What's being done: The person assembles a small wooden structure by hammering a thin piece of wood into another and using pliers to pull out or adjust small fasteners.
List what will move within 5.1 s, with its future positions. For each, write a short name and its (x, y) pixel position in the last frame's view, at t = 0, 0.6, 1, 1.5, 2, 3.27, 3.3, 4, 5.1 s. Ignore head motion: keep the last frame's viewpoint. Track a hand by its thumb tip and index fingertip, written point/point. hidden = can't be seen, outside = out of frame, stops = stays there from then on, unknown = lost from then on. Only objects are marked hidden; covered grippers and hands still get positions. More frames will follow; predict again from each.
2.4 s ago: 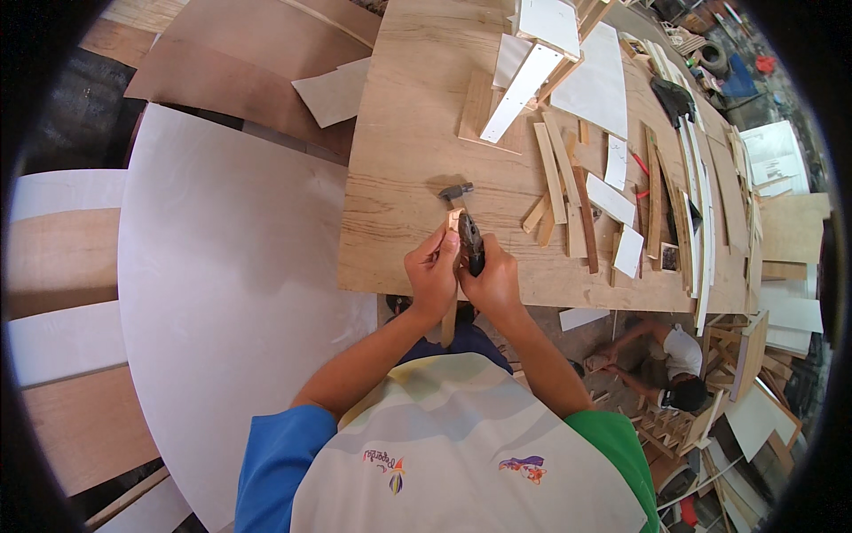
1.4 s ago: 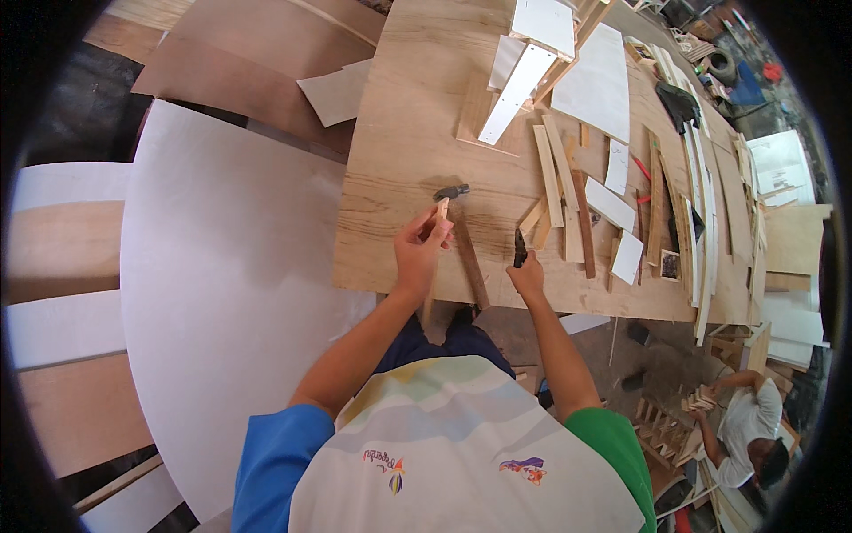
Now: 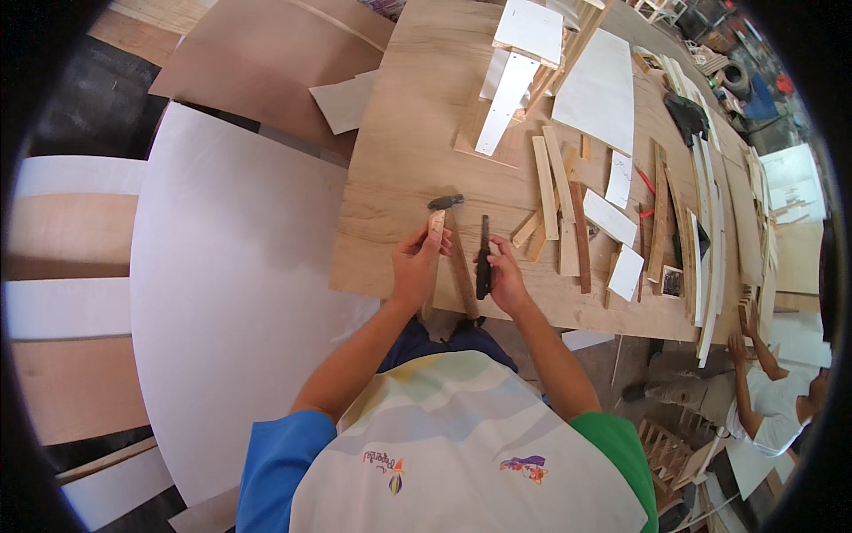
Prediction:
thin light wooden strip: (433, 260) (433, 269) (434, 268) (435, 271) (437, 272) (443, 275) (443, 275) (437, 276) (438, 280)
black pliers: (483, 261) (472, 242) (469, 237) (472, 244) (474, 246) (470, 234) stops
left hand: (437, 234)/(443, 221) (433, 218)/(446, 218) stops
right hand: (490, 258)/(486, 239) (450, 279)/(473, 237) (459, 268)/(473, 230) (468, 272)/(467, 238) (470, 276)/(471, 246) (464, 263)/(470, 231) (464, 262)/(470, 231) (464, 256)/(477, 239) (468, 254)/(479, 234)

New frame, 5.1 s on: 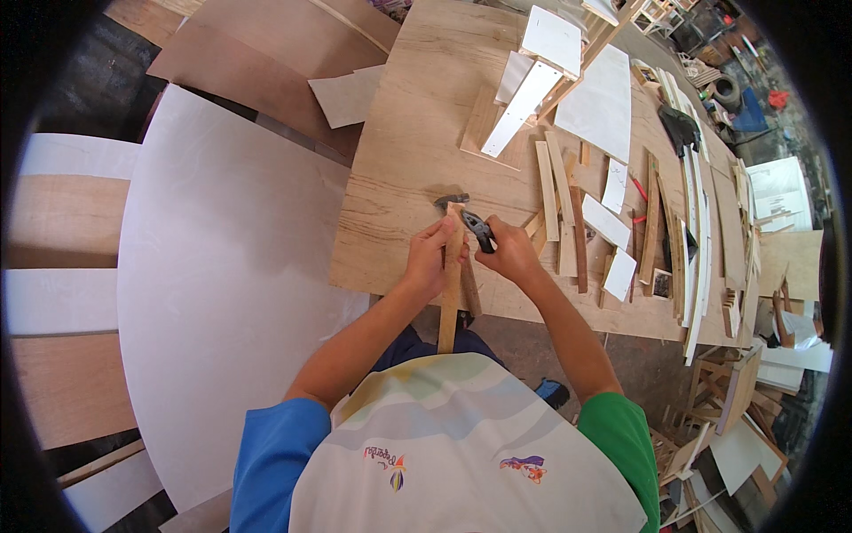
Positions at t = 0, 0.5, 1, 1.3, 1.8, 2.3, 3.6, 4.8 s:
thin light wooden strip: (451, 277) (451, 275) (444, 274) (448, 256) (453, 295) (461, 297) (390, 333) (394, 339)
black pliers: (481, 232) (487, 252) (506, 253) (508, 251) (515, 254) stops
wooden-handled hammer: (467, 272) (467, 272) (467, 272) (467, 272) (467, 272) (467, 272) (482, 274) (441, 347)
left hand: (450, 217)/(462, 222) (450, 218)/(460, 223) (458, 228)/(456, 217) (464, 245)/(454, 226) (472, 261)/(469, 245) (474, 252)/(479, 244) (398, 295)/(398, 294) (393, 342)/(395, 328)
right hand: (478, 252)/(490, 232) (472, 274)/(477, 249) (502, 267)/(511, 257) (502, 260)/(508, 247) (481, 251)/(477, 245) (486, 249)/(484, 245) (467, 297)/(473, 290) (435, 368)/(438, 358)

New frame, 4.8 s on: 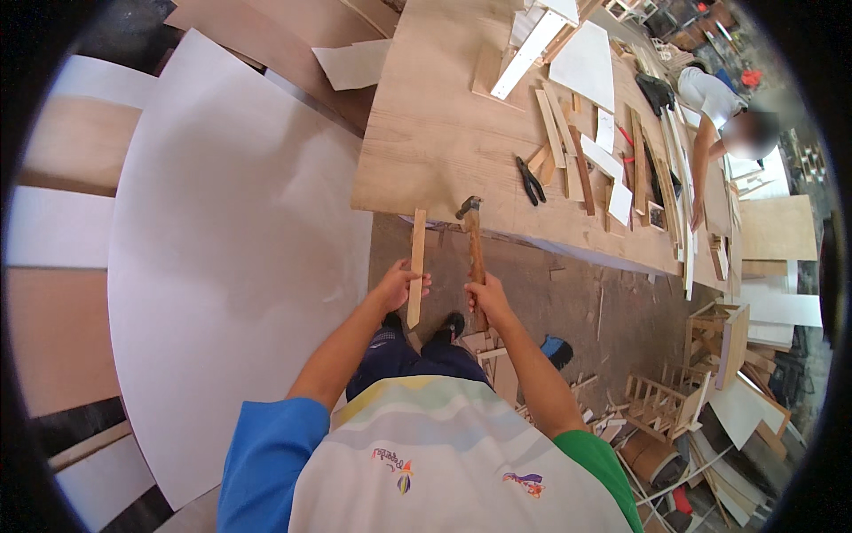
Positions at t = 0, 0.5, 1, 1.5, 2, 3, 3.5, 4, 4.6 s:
thin light wooden strip: (417, 266) (419, 261) (416, 264) (407, 278) (405, 265) stops
wooden-handled hammer: (475, 256) (488, 265) (455, 265) (429, 261) (431, 261) (419, 255) (416, 260) stops
left hand: (417, 267)/(417, 258) (417, 274)/(422, 269) (415, 280)/(420, 284) (410, 288)/(415, 293) (404, 279)/(408, 284) stops
right hand: (466, 286)/(467, 279) (472, 285)/(472, 277) (455, 290)/(457, 283) (441, 291)/(444, 285) (441, 294)/(443, 285) (429, 288)/(431, 280) (429, 293)/(431, 285) stops

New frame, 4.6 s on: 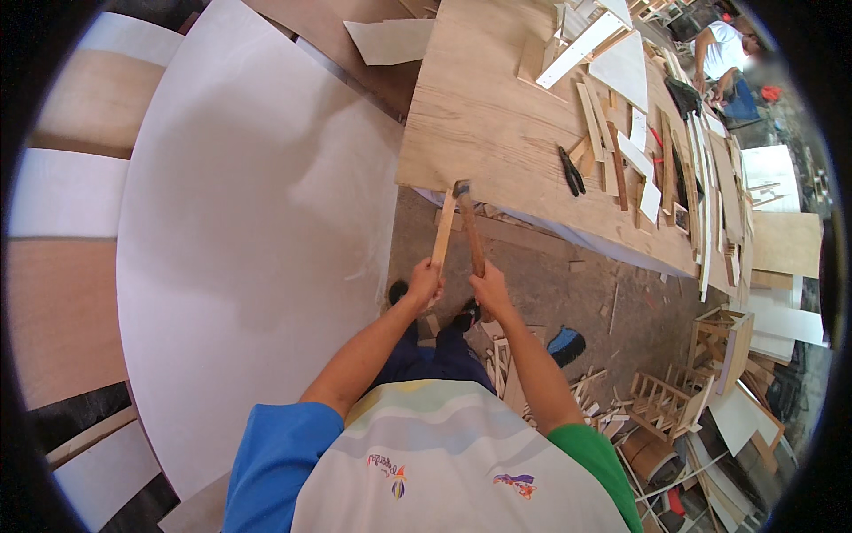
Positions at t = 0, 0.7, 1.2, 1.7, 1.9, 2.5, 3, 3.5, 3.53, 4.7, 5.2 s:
thin light wooden strip: (441, 244) (442, 244) (441, 245) (440, 246) (438, 247) (440, 246) (442, 243) (466, 215) (472, 216) (508, 158) (509, 146)
wooden-handled hammer: (475, 244) (481, 245) (492, 242) (485, 244) (486, 241) (485, 242) (521, 242) (547, 220) (549, 215) (563, 127) (563, 127)
left hand: (438, 260)/(442, 267) (439, 261)/(443, 266) (438, 260)/(441, 268) (437, 261)/(440, 269) (436, 260)/(440, 264) (434, 261)/(439, 266) (434, 257)/(438, 266) (450, 238)/(447, 239) (455, 239)/(449, 235) (502, 189)/(495, 185) (499, 177)/(490, 171)
right hand: (475, 276)/(478, 270) (476, 275)/(479, 271) (480, 273)/(482, 270) (479, 277)/(481, 272) (481, 273)/(483, 269) (481, 270)/(485, 265) (502, 267)/(505, 266) (522, 262)/(524, 257) (524, 257)/(527, 251) (554, 190)/(562, 183) (544, 190)/(554, 188)

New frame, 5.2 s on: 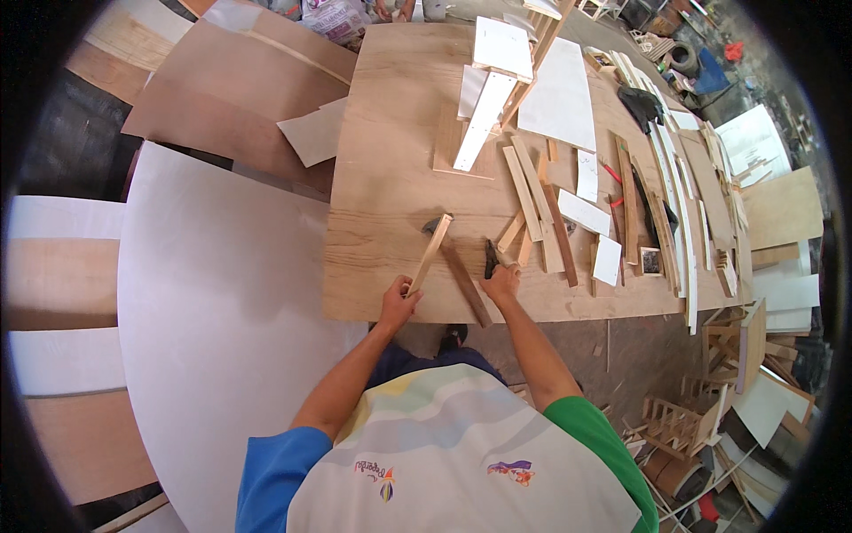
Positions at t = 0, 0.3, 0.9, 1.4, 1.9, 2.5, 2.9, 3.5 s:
thin light wooden strip: (429, 256) (418, 252) (421, 266) (416, 267) (422, 277) (419, 287) (416, 286) (410, 292)
black pliers: (491, 260) (492, 256) (450, 244) (448, 238) (456, 243) (453, 245) (440, 241) (441, 240)
left hand: (421, 293)/(413, 288) (409, 286)/(405, 285) (414, 284)/(422, 285) (410, 288)/(416, 289) (418, 296)/(423, 298) (427, 266)/(431, 260) (427, 238)/(433, 256) (423, 229)/(430, 259)
right hand: (483, 281)/(496, 274) (485, 278)/(495, 274) (441, 274)/(456, 262) (444, 268)/(460, 260) (454, 261)/(471, 238) (456, 261)/(469, 249) (447, 257)/(460, 244) (441, 253)/(461, 245)

